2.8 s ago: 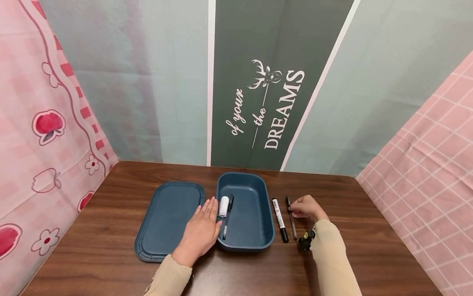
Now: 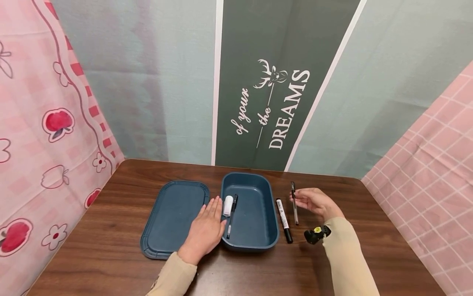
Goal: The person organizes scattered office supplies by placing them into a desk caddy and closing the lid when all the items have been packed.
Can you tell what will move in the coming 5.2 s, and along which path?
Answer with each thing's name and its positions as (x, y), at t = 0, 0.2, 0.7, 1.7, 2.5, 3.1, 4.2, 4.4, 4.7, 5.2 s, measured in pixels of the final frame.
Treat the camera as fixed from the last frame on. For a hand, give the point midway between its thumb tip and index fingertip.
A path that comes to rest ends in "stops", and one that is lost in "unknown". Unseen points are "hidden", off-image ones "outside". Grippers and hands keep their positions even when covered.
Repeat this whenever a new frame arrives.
black gel pen with clear barrel: (295, 203) (293, 202) (282, 199) (242, 212) (239, 219) stops
right hand: (302, 195) (299, 194) (286, 192) (246, 202) (243, 209) (242, 210) (245, 196) (251, 187) (267, 182) (284, 187)

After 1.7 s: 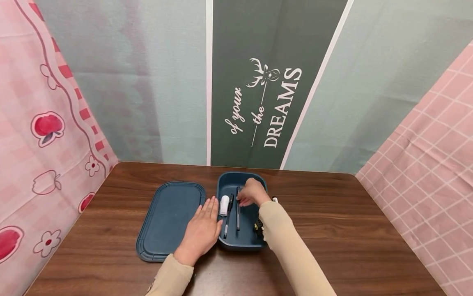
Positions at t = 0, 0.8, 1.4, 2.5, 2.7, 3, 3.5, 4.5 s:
white marker with black cap: (276, 201) (276, 201) (276, 201) (276, 201) (276, 201) (276, 201) (276, 201) (279, 217)
right hand: (242, 201) (239, 209) (238, 209) (240, 195) (247, 186) (262, 180) (279, 185) (285, 213)

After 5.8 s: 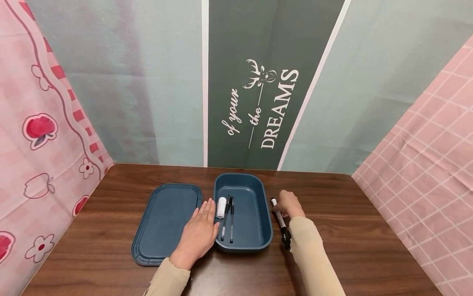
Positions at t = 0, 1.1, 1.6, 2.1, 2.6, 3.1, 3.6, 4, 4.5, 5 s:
white marker with black cap: (281, 220) (282, 218) (283, 218) (284, 217) (286, 215) (288, 213) (285, 208) (278, 204) (268, 200) (256, 200)
right hand: (282, 212) (286, 211) (288, 209) (289, 208) (291, 206) (295, 205) (291, 199) (283, 193) (272, 191) (260, 190)

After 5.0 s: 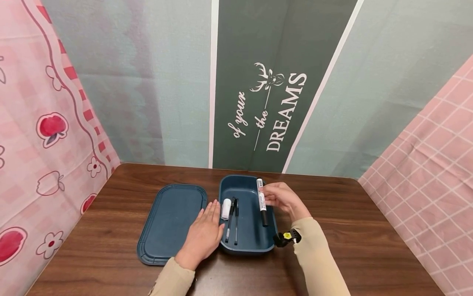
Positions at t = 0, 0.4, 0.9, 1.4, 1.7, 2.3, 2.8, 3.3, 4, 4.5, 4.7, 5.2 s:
white marker with black cap: (262, 202) (249, 208) (246, 214) (243, 221) (242, 223) (242, 224) (241, 225) (240, 225) (239, 222) stops
right hand: (266, 193) (251, 199) (248, 207) (246, 215) (245, 216) (245, 216) (245, 217) (245, 217) (245, 202) (255, 186) (260, 181) (274, 181)

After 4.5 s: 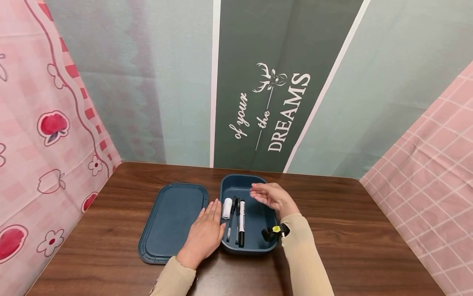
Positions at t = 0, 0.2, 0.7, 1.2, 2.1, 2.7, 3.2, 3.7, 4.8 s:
right hand: (257, 188) (263, 183) (277, 183) (285, 192) (286, 216) (284, 215) (282, 218) (281, 217) (284, 213)

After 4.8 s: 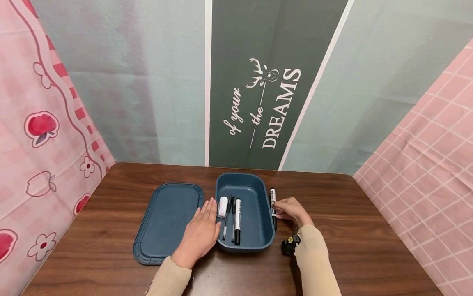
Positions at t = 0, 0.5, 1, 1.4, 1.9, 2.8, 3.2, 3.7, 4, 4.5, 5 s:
white marker with black cap: (274, 209) (275, 209) (277, 207) (280, 203) (276, 193) (251, 190) (247, 202) (246, 214) (245, 219) (244, 222) (244, 223)
right hand: (279, 208) (281, 209) (284, 207) (286, 202) (280, 191) (255, 189) (250, 203) (248, 213) (247, 216) (246, 215) (246, 208)

